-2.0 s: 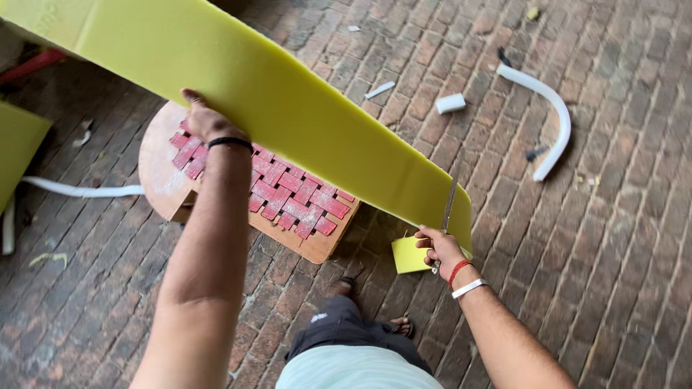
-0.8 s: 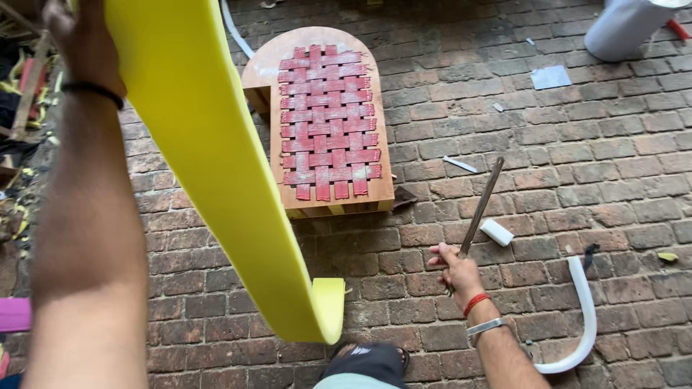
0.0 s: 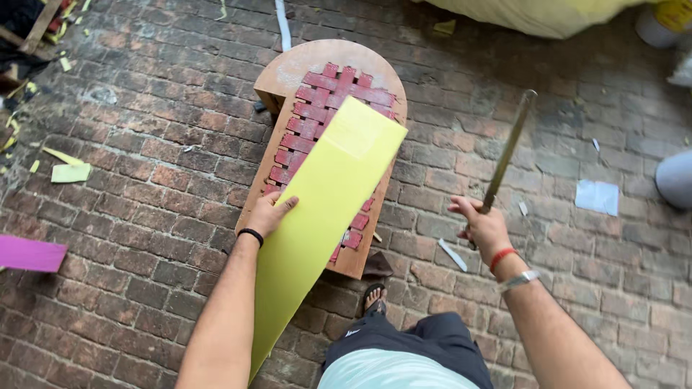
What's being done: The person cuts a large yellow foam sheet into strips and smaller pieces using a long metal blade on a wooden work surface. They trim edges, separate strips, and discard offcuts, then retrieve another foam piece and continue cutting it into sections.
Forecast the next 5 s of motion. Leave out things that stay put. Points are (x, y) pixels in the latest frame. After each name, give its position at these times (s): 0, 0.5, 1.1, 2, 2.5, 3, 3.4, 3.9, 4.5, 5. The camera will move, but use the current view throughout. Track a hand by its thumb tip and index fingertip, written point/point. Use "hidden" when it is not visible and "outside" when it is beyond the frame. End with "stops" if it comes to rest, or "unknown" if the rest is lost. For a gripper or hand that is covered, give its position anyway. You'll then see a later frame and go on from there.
long metal blade: (503, 164) (411, 40) (374, 37) (372, 36) (366, 38) (360, 40) (324, 95) (322, 124) (315, 142) (303, 205)
long yellow foam strip: (314, 216) (349, 196) (339, 173) (318, 176) (315, 171) (320, 170) (316, 166) (318, 149) (322, 149) (321, 155)
left hand: (303, 192)/(298, 195) (341, 140)/(333, 147) (328, 124)/(322, 133) (339, 110)/(331, 115) (344, 107)/(334, 113) (343, 110)/(331, 116) (336, 145)/(328, 144) (307, 270)/(307, 285) (295, 281)/(290, 300) (297, 279)/(296, 294)
right hand: (460, 202)/(453, 201) (406, 69)/(408, 68) (376, 66)/(376, 66) (376, 68)/(375, 63) (378, 68)/(377, 63) (371, 72)/(370, 65) (346, 103)/(339, 93) (327, 128)/(316, 125) (326, 138)/(317, 132) (322, 202)/(310, 195)

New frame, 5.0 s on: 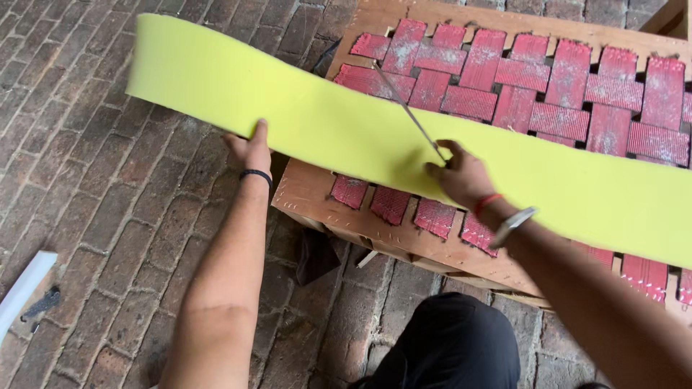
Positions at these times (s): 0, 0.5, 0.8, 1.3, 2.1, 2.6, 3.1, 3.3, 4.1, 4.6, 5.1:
long metal blade: (416, 122) (415, 122) (366, 116) (353, 99) (344, 107) (335, 135) (309, 243) (391, 209) (666, 36) outside outside
long yellow foam strip: (530, 184) (567, 197) stops
yellow foam strip with a dark smudge: hidden hidden hidden hidden hidden hidden hidden hidden (383, 93) (462, 59) (601, 53)
left hand: (260, 115)/(238, 119) (348, 132)/(351, 104) (344, 123)/(353, 99) (341, 121)/(351, 97) (343, 126)/(351, 102) (342, 124)/(352, 98) (347, 140)/(352, 101) (318, 188)/(333, 119) (482, 93)/(528, 42) (333, 97)/(320, 108) (391, 44)/(386, 47)
right hand: (425, 162)/(439, 140) (412, 155)/(411, 158) (349, 161)/(369, 141) (328, 146)/(350, 117) (328, 138)/(348, 111) (312, 168)/(332, 142) (294, 306)/(316, 266) (360, 286)/(383, 256) (603, 116)/(577, 141) outside outside

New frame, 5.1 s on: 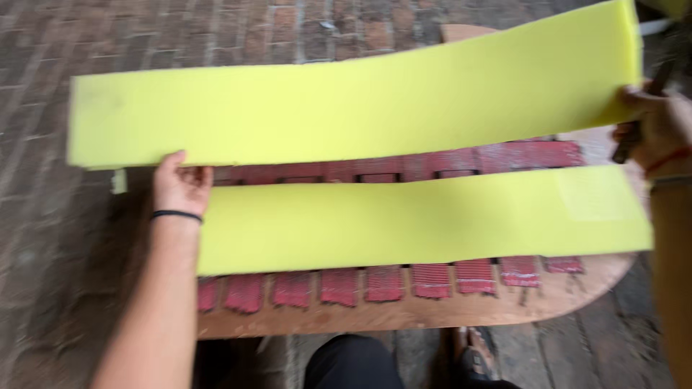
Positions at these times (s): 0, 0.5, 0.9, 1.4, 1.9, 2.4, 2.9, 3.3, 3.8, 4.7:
long metal blade: (662, 76) (629, 120) (596, 119) (559, 117) (415, 109) (405, 110) (351, 152) (350, 150) (294, 163) (256, 155)
yellow foam strip with a dark smudge: (351, 110) (354, 131) (355, 140) (353, 145) (369, 152) (383, 148) (396, 146) (377, 144) (379, 145) (370, 148)
left hand: (183, 139)/(186, 140) (253, 156)/(253, 147) (253, 163)/(254, 153) (263, 171)/(262, 164) (271, 176)/(270, 172) (280, 173)/(271, 168) (248, 160)/(231, 164) (199, 165)/(189, 162) (199, 170)/(197, 176) (190, 171)/(186, 179)
right hand: (610, 82)/(616, 90) (614, 136)/(619, 132) (601, 151)/(608, 147) (585, 145)/(591, 129) (440, 123)/(438, 105) (432, 129)/(429, 106) (383, 152)/(374, 132) (380, 149)/(371, 130) (323, 165)/(315, 140) (266, 180)/(283, 138)

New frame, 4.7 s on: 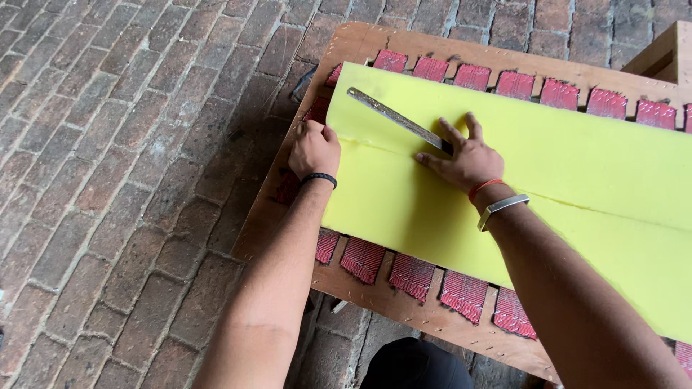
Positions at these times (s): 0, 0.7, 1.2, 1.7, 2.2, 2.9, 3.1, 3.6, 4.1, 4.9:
long metal blade: (405, 123) outside outside outside outside outside outside outside outside outside
yellow foam strip with a dark smudge: (535, 151) (571, 161) stops
left hand: (327, 121)/(320, 128) (506, 209)/(477, 148) (630, 298)/(626, 227) (666, 270)/(634, 210) outside outside outside outside outside outside
right hand: (410, 156)/(441, 111) outside outside outside outside outside outside outside outside outside

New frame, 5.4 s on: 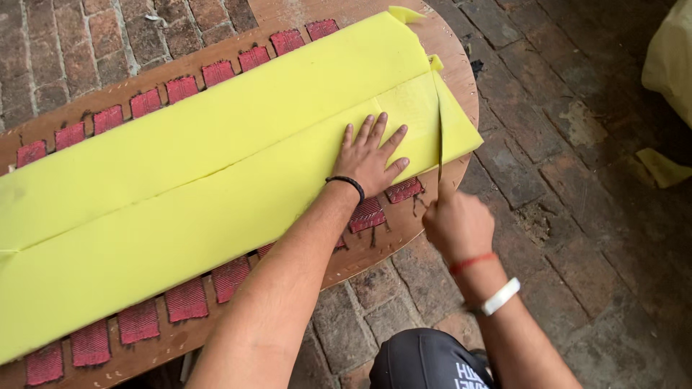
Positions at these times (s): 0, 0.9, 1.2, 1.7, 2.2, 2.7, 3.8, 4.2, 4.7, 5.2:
long metal blade: (440, 146) (466, 262) (510, 87) (659, 30) (420, 19) outside (559, 19) (521, 137) (373, 127) (52, 244)
large triangular yellow foam offcut: (456, 130) (456, 130) (456, 130) (598, 71) (586, 106) (586, 106) (586, 106) (586, 106) (586, 106) hidden
small curled yellow foam scrap: (435, 63) (435, 63) (435, 63) (435, 63) (427, 58) outside (521, 85) (521, 85) (521, 85) hidden
left hand: (409, 157)/(407, 121) (404, 166)/(406, 132) (401, 164)/(400, 129) (384, 164)/(375, 133) (399, 131)/(375, 95) (401, 130)/(376, 98) (400, 128)/(377, 96) (409, 146)/(395, 115) (263, 196)/(246, 166) outside
right hand: (437, 188)/(441, 178) (466, 317)/(474, 293) (477, 148)/(486, 145) (606, 88)/(612, 88) (437, 71)/(432, 53) outside (549, 75)/(545, 71) (519, 184)/(514, 175) (394, 176)/(387, 151) (96, 298)/(103, 257)

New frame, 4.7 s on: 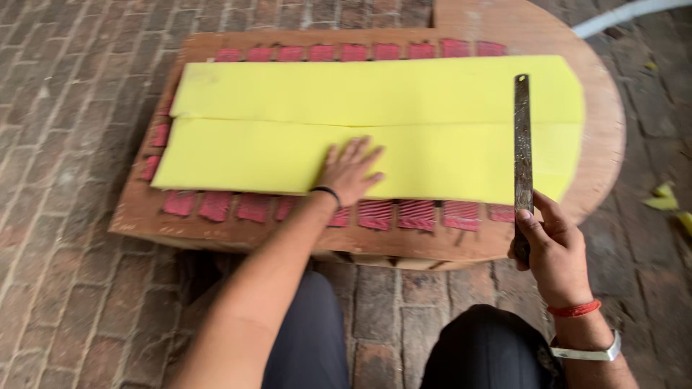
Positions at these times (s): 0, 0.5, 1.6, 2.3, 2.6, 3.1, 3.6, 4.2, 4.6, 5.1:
long metal blade: (523, 164) (249, 139) (196, 88) (181, 91) (180, 110) (168, 121) (203, 80) (212, 83) (222, 87) (208, 81)
narrow yellow foam offcut: hidden hidden (174, 87) (174, 87) (174, 87) (174, 87) (174, 87) (174, 87) (173, 75) (55, 120)
left hand: (385, 176)/(382, 146) (114, 163)/(115, 159) (167, 174)/(160, 182) (164, 158)/(167, 163) (160, 154)/(165, 161) (147, 147)/(150, 156) (159, 144)/(161, 156) (172, 94)/(172, 103) (176, 74)/(174, 79) (109, 109)/(114, 109)
right hand: (522, 213)/(522, 189) (260, 190)/(271, 164) (188, 126)/(200, 106) (178, 120)/(187, 107) (174, 139)/(185, 127) (173, 181)/(183, 156) (200, 114)/(216, 113) (206, 117)/(221, 116) (215, 118)/(229, 118) (206, 102)/(220, 101)

